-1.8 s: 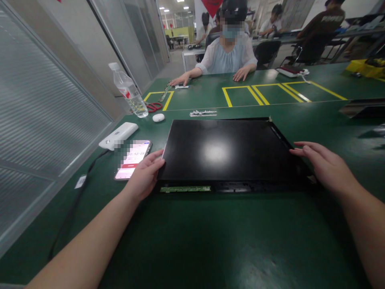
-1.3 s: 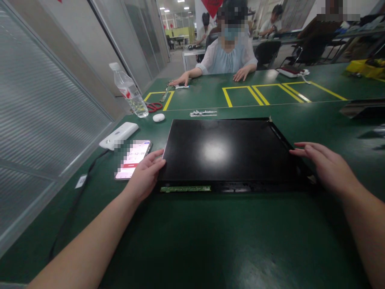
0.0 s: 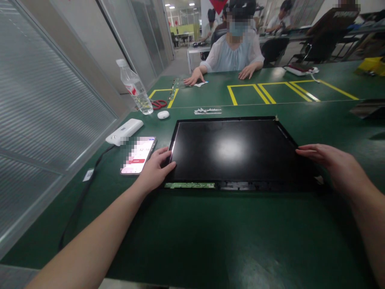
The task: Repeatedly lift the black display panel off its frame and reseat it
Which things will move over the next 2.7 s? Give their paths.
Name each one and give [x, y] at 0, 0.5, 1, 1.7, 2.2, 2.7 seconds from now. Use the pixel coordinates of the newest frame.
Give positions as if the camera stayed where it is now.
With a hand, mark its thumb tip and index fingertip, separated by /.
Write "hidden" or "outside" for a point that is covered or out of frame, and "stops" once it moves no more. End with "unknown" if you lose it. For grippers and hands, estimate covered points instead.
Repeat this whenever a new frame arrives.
left hand: [176, 162]/[175, 153] [176, 162]/[175, 153] [176, 162]/[175, 154] [179, 179]/[178, 158] [179, 178]/[181, 163] [178, 171]/[177, 156]

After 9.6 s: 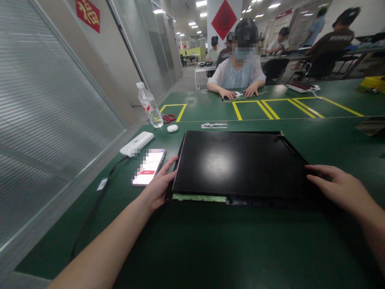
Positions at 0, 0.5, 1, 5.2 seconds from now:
left hand: [183, 172]/[177, 158] [181, 176]/[186, 163] [182, 174]/[186, 171] [197, 203]/[199, 177]

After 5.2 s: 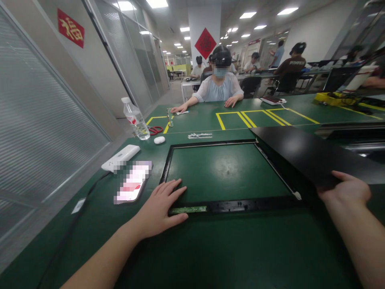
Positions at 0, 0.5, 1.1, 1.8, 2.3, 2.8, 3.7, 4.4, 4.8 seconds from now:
black display panel: hidden [309, 156] [307, 152] [253, 166] [216, 168] [209, 160] [212, 164] [219, 167] [219, 167]
left hand: [185, 215]/[187, 187] [187, 215]/[187, 188] [180, 198]/[182, 181] [154, 171]/[170, 172] [146, 176]/[153, 164] [140, 175]/[145, 156] [157, 177]/[161, 165] [164, 181]/[165, 171] [164, 181]/[167, 171]

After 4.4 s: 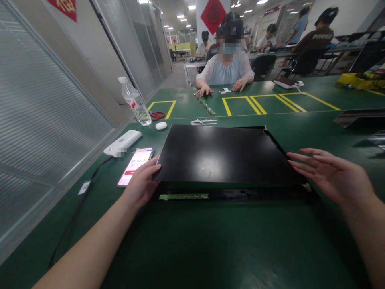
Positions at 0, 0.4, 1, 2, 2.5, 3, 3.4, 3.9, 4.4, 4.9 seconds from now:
left hand: [164, 167]/[166, 157] [165, 167]/[168, 157] [170, 169]/[171, 159] [172, 172]/[172, 161] [173, 173]/[174, 162] [170, 172]/[173, 161] [170, 171]/[169, 155] [171, 169]/[170, 155] [172, 174]/[172, 162] [171, 175]/[170, 162]
right hand: [312, 157]/[305, 152] [305, 157]/[299, 154] [288, 164]/[284, 158] [296, 163]/[293, 157] [289, 168]/[288, 166] unknown

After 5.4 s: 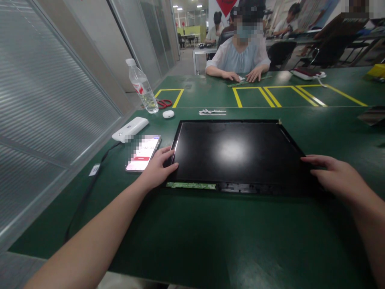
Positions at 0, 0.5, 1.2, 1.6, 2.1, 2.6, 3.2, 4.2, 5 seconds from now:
left hand: [178, 164]/[177, 152] [179, 164]/[178, 151] [181, 178]/[184, 163] [181, 178]/[185, 165] [181, 177]/[186, 168] [182, 175]/[184, 164] [169, 163]/[173, 157] [170, 162]/[175, 153] [170, 162]/[175, 157]

